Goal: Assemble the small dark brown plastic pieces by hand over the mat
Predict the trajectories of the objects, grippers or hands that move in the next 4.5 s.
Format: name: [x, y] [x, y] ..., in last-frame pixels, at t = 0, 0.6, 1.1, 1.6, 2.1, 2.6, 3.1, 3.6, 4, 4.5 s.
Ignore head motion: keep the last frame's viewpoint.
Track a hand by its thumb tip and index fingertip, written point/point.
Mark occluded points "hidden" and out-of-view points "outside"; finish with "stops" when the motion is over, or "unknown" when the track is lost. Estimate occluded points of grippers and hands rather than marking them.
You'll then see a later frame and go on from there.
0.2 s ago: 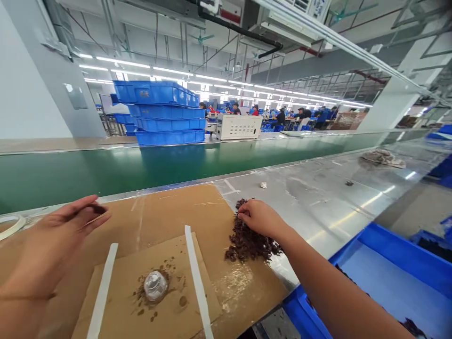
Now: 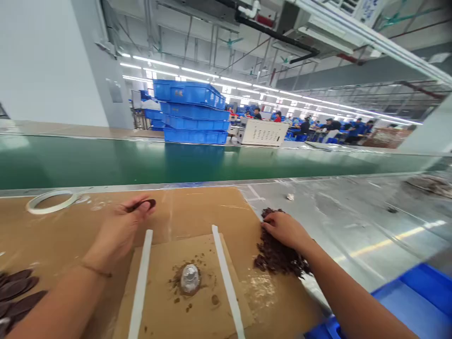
dark brown oval plastic shell: [146, 203] [160, 203] [168, 210] [160, 212] hidden hidden hidden hidden [169, 215] [187, 224]
small spiky dark brown plastic piece: hidden [210, 189] [198, 209] [186, 260] [186, 265] [187, 265] [192, 264] [189, 265] [200, 223] [197, 216]
left hand: [159, 200]/[151, 195] [165, 203]/[166, 205] [168, 204]/[164, 203] [164, 207]/[164, 207] [165, 212]/[165, 210] [163, 210]/[163, 208] [162, 210]/[161, 207] [163, 211]/[163, 208] [177, 213]/[175, 210] [193, 231]/[193, 209]
right hand: [261, 221]/[265, 224] [206, 186]/[215, 184] [199, 213]/[202, 209] [186, 263]/[196, 272] [188, 266]/[200, 275] [192, 268]/[202, 276] [198, 265]/[204, 272] [196, 267]/[204, 275] [200, 218]/[205, 222] [197, 212]/[198, 216]

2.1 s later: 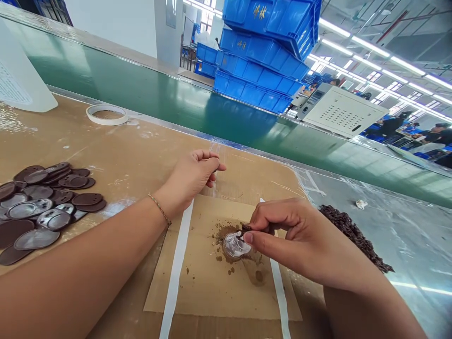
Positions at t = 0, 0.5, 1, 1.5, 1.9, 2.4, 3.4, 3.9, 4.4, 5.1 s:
dark brown oval plastic shell: hidden hidden hidden hidden [228, 167] [262, 186] [268, 186] [270, 188] [261, 192] [252, 199]
small spiky dark brown plastic piece: [244, 232] [244, 232] [247, 232] [244, 232] [287, 192] [294, 181] [282, 184] [277, 188] [283, 185] [280, 191]
left hand: [220, 162]/[219, 160] [219, 159]/[218, 156] [217, 159]/[216, 155] [219, 160]/[218, 156] [243, 168]/[235, 164] [277, 199]/[269, 171] [281, 200]/[275, 172] [283, 199]/[278, 173] [266, 199]/[269, 182] [257, 202]/[255, 192]
right hand: [248, 234]/[264, 252] [251, 238]/[266, 254] [255, 237]/[266, 250] [254, 238]/[267, 253] [290, 186]/[297, 194] [300, 175]/[293, 181] [286, 187]/[283, 192] [279, 190]/[289, 199] [284, 189]/[293, 202] [292, 189]/[296, 206]

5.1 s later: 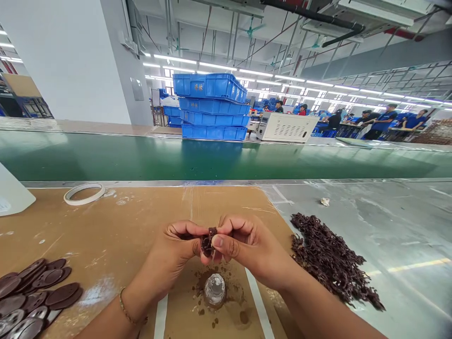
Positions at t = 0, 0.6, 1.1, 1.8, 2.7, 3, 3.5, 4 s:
left hand: [213, 245]/[207, 238] [214, 243]/[206, 240] [214, 239]/[211, 221] [214, 241]/[215, 226] [210, 240]/[210, 229] unknown
right hand: [214, 238]/[227, 245] [214, 250]/[226, 249] [217, 239]/[227, 246] [218, 247]/[228, 250] stops

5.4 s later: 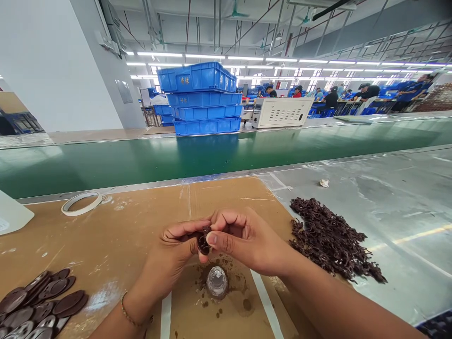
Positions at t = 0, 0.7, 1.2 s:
dark brown oval plastic shell: [203, 243] [204, 245] [214, 236]
small spiky dark brown plastic piece: [207, 236] [209, 239] [215, 232]
left hand: [210, 237]/[207, 222] [213, 241]/[205, 224] [218, 245]/[214, 223]

